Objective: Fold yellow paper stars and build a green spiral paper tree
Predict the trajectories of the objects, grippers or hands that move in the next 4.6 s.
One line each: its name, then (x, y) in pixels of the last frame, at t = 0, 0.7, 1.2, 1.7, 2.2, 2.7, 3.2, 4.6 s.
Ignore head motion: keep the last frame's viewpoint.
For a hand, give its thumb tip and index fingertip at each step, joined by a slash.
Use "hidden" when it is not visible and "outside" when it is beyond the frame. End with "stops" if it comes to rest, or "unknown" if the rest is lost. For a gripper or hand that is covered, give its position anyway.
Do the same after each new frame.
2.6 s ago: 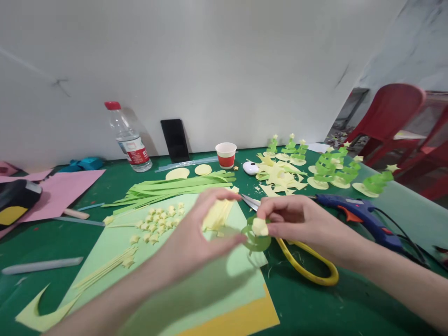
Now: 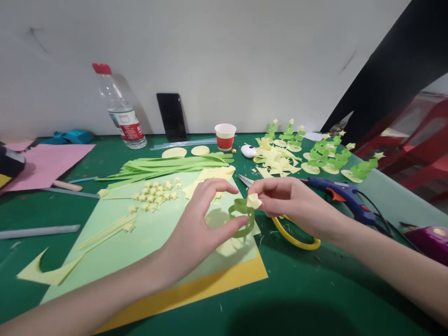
green spiral paper tree with yellow star: (243, 214) (229, 221) (216, 221) (227, 225) (226, 232) (224, 229) stops
blue hot glue gun: (343, 194) (341, 193) (340, 192) (366, 169) (293, 224) (280, 228) (277, 229) hidden
left hand: (245, 214)/(240, 201) (223, 216)/(224, 226) (210, 216)/(202, 227) (227, 225)/(224, 234) (229, 232)/(223, 240) (225, 228)/(220, 237) stops
right hand: (251, 206)/(249, 206) (272, 187)/(270, 185) (343, 200)/(355, 211) (354, 185)/(359, 189) (281, 252)/(302, 234) (275, 258)/(296, 245) (276, 258)/(295, 249) unknown

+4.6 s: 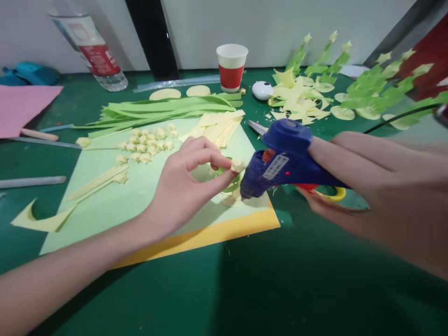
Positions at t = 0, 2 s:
green spiral paper tree with yellow star: (230, 175) (246, 179)
left hand: (233, 171)/(228, 182) (238, 179)/(240, 188)

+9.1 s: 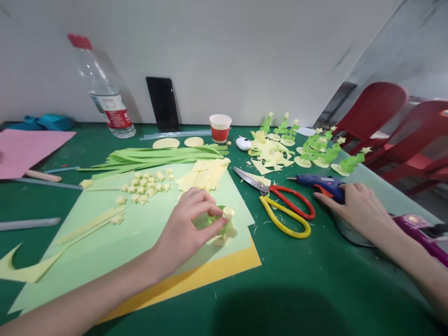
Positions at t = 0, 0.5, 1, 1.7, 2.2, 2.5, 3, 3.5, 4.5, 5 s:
green spiral paper tree with yellow star: (223, 218) (222, 222) (219, 222) (220, 221) (221, 219) (221, 220) (220, 223) (220, 213) (215, 207) (217, 206)
left hand: (224, 216)/(217, 228) (224, 218)/(216, 230) (225, 218)/(217, 229) (224, 221)/(218, 230) (223, 221)/(220, 225) (225, 223)/(223, 221) (188, 220)/(195, 219) (186, 221)/(195, 223) (202, 237)/(211, 229) (201, 236)/(210, 228)

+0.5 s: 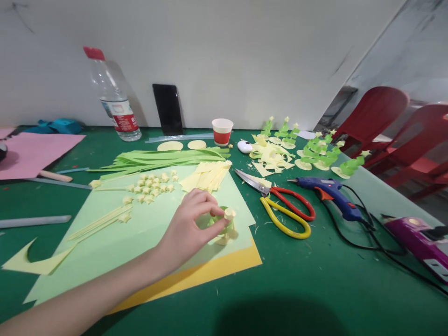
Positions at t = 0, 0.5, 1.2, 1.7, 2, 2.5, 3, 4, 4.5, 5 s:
green spiral paper tree with yellow star: (224, 220) (220, 221) (221, 219) (222, 218) (223, 218) (221, 222) (221, 212) (217, 206) stops
left hand: (226, 216)/(217, 228) (227, 217)/(219, 227) (226, 219)/(220, 228) (225, 219)/(222, 224) (227, 221)/(224, 220) (191, 218)/(198, 218) (189, 220)/(198, 222) (204, 236)/(213, 228) stops

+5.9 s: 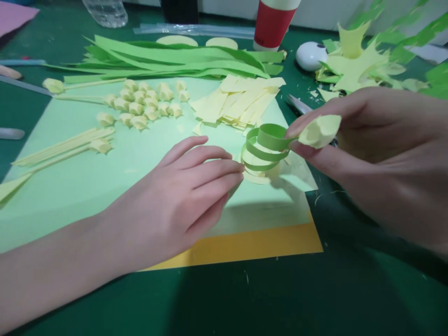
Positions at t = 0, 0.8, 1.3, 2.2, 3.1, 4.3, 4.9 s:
green spiral paper tree with yellow star: (271, 146) (275, 145) (282, 142) (283, 138) (289, 135) (301, 128) (292, 128)
left hand: (228, 195)/(245, 184) (226, 193)/(238, 189) (229, 193)/(237, 189) (226, 189)/(237, 186) (228, 189)/(242, 187) (230, 187)/(245, 188) (230, 183)/(248, 183)
right hand: (293, 135)/(304, 149) (299, 141)/(302, 151) (300, 141)/(314, 151) (301, 129)/(309, 142) (308, 134)/(312, 144) (319, 128)/(326, 141) (317, 129)/(321, 134)

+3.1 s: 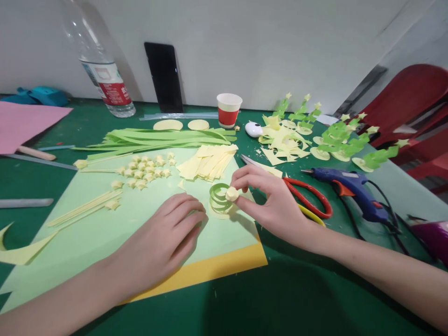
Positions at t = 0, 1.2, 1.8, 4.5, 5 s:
right hand: (231, 195)/(231, 201) (233, 193)/(233, 201) (235, 192)/(232, 197) (241, 190)/(235, 195) (240, 188)/(236, 195)

